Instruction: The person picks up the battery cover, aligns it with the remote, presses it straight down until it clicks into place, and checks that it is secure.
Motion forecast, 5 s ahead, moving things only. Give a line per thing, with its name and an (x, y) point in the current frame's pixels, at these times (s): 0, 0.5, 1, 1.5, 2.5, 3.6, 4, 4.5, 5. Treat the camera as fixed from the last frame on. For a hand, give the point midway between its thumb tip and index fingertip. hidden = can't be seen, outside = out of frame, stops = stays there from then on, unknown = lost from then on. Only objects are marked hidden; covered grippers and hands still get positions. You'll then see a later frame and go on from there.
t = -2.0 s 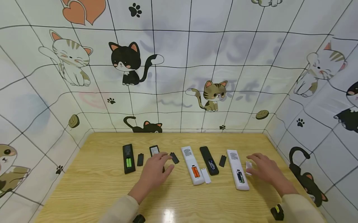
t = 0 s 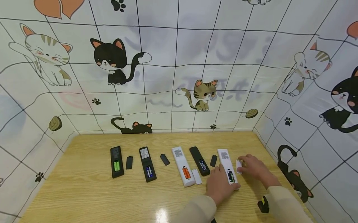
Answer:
long white remote control: (228, 168) (228, 168) (230, 167) (231, 168) (219, 155) (171, 162) (168, 165) (168, 167) (170, 168)
white battery cover: (239, 166) (239, 166) (241, 167) (242, 169) (235, 166) (202, 170) (197, 173) (196, 175) (195, 177)
left hand: (233, 174) (234, 175) (232, 176) (230, 174) (220, 163) (176, 169) (173, 170) (174, 173) (176, 171)
right hand: (241, 165) (241, 166) (243, 168) (244, 169) (237, 163) (205, 167) (199, 170) (198, 172) (197, 174)

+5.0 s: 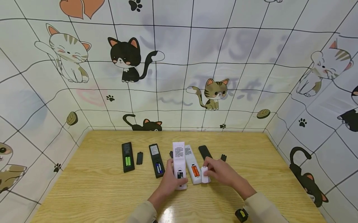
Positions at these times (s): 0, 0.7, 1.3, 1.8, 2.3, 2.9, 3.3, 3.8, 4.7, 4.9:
white battery cover: (205, 175) (200, 176) (194, 177) (185, 178) (182, 178) (181, 175) (181, 174) (181, 175) (181, 179) (181, 179)
left hand: (185, 168) (180, 159) stops
right hand: (206, 172) (201, 173) (196, 175) (187, 175) (184, 176) (184, 173) (184, 172) (184, 172) (184, 176) (184, 176)

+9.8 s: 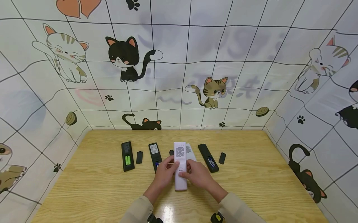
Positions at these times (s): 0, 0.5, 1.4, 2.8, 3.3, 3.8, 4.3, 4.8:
long white remote control: (180, 166) (180, 167) (180, 167) (186, 163) (195, 162) (210, 163) (223, 163) (233, 164)
white battery cover: (181, 179) (180, 179) (181, 179) (188, 176) (198, 174) (213, 173) (226, 174) (237, 174)
left hand: (181, 158) (180, 159) (179, 159) (185, 155) (194, 155) (209, 156) (224, 158) (233, 158)
right hand: (184, 172) (183, 172) (182, 172) (191, 165) (212, 157) (233, 156) (247, 160) (254, 162)

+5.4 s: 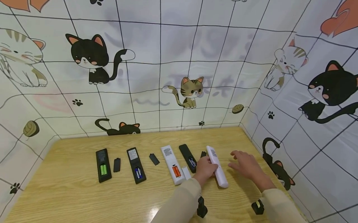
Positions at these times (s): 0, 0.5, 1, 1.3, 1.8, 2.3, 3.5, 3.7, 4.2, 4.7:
long white remote control: (218, 167) (216, 165) (216, 166) (216, 166) (215, 167) (213, 173) stops
left hand: (219, 163) (217, 162) (216, 166) (217, 167) (216, 167) (209, 158) (190, 149) stops
right hand: (232, 160) (230, 160) (228, 159) (228, 159) (227, 159) (222, 157) (209, 156) stops

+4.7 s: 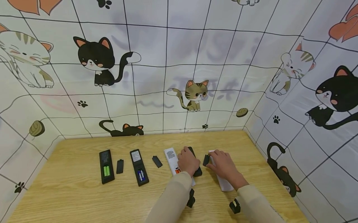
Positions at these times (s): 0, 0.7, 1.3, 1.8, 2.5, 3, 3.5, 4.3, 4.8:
rounded black remote control: (195, 161) (195, 161) (194, 160) (194, 158) (185, 152) (171, 157) (161, 168) (157, 179) (157, 178)
black battery cover: (206, 160) (207, 160) (206, 160) (206, 160) (207, 155) (196, 158) (187, 165) (181, 172) (181, 174)
left hand: (193, 154) (195, 153) (195, 152) (194, 150) (186, 144) (172, 147) (165, 155) (163, 166) (164, 165)
right hand: (210, 160) (208, 159) (207, 159) (207, 158) (209, 152) (197, 156) (189, 163) (183, 170) (182, 172)

